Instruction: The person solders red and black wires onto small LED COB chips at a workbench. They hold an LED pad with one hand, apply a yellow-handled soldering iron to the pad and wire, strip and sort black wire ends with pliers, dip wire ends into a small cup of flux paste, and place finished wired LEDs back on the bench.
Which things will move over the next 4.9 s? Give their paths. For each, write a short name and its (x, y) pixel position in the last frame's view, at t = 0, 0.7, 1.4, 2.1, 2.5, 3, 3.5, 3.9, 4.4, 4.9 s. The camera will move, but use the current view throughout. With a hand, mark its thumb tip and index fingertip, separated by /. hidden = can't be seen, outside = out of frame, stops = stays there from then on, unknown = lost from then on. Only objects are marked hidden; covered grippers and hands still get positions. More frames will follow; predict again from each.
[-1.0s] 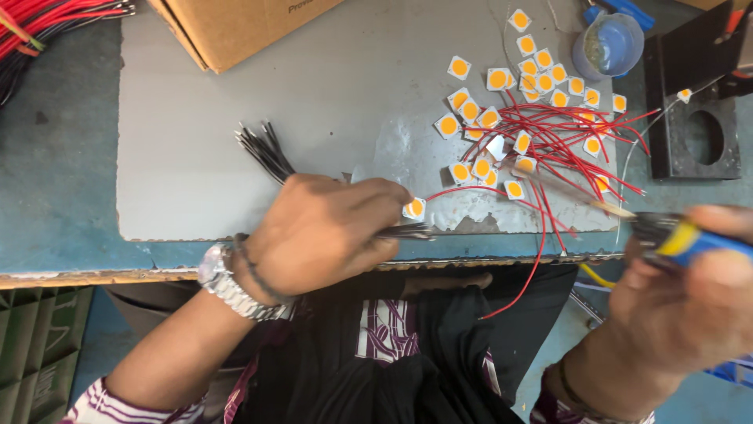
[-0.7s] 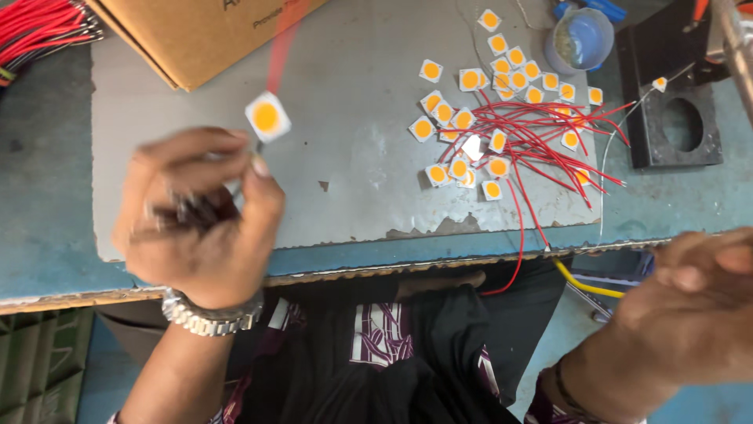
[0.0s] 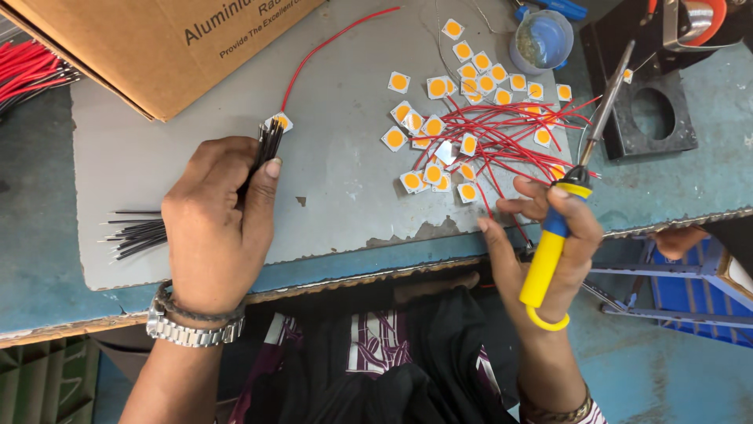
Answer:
yellow-handled soldering iron: (575, 183) (466, 178) (452, 172) (443, 162) (556, 216) (523, 269) (486, 261) (476, 268) (486, 266) (471, 272)
bundle of black wires: (218, 203) (254, 226) (262, 224) (267, 222) (269, 222) (270, 225) stops
LED chip with red lead: (280, 122) (311, 147) stops
LED chip with red lead: (467, 172) (375, 231) stops
left hand: (274, 162)/(262, 162) (328, 245)/(326, 225) (335, 252)/(334, 240) (338, 254)/(356, 228) (341, 260)/(355, 226) (342, 254)/(347, 227) (347, 255)/(344, 230) (347, 257)/(339, 235) stops
right hand: (486, 222)/(556, 201) (427, 231)/(453, 200) (424, 226)/(437, 196) (420, 220)/(432, 185) (555, 273)/(586, 220) (545, 269)/(551, 253) (503, 258)/(518, 241) (487, 263)/(498, 250) (499, 260)/(513, 246) (480, 270)/(494, 257)

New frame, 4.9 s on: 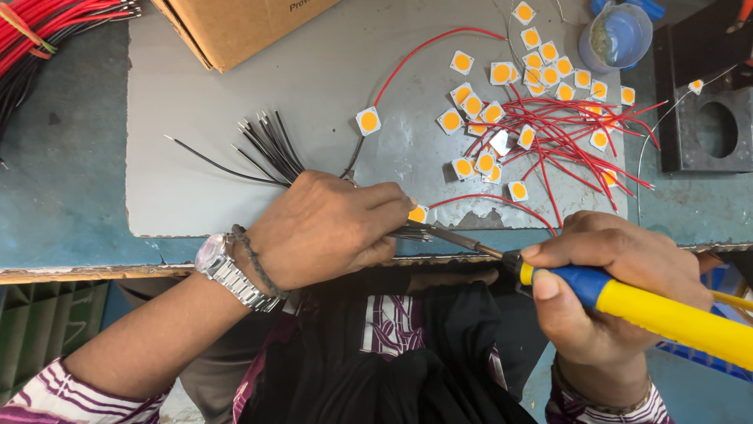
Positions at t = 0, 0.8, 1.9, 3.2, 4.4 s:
yellow-handled soldering iron: (521, 269) (720, 247) (521, 151) (474, 147) (545, 260)
bundle of black wires: (320, 198) (311, 192) (285, 182) (305, 191) (308, 193)
LED chip with red lead: (418, 213) (415, 194) (330, 74) stops
LED chip with red lead: (462, 167) (462, 167) hidden (404, 201) (405, 206)
left hand: (386, 238)/(387, 217) (379, 225)/(370, 201) (354, 199)/(356, 180) (371, 232)/(386, 204) (371, 228)/(395, 200)
right hand: (536, 268)/(545, 256) (730, 290)/(709, 257) (459, 199)/(481, 170) (415, 207)/(444, 165) (588, 266)/(582, 253)

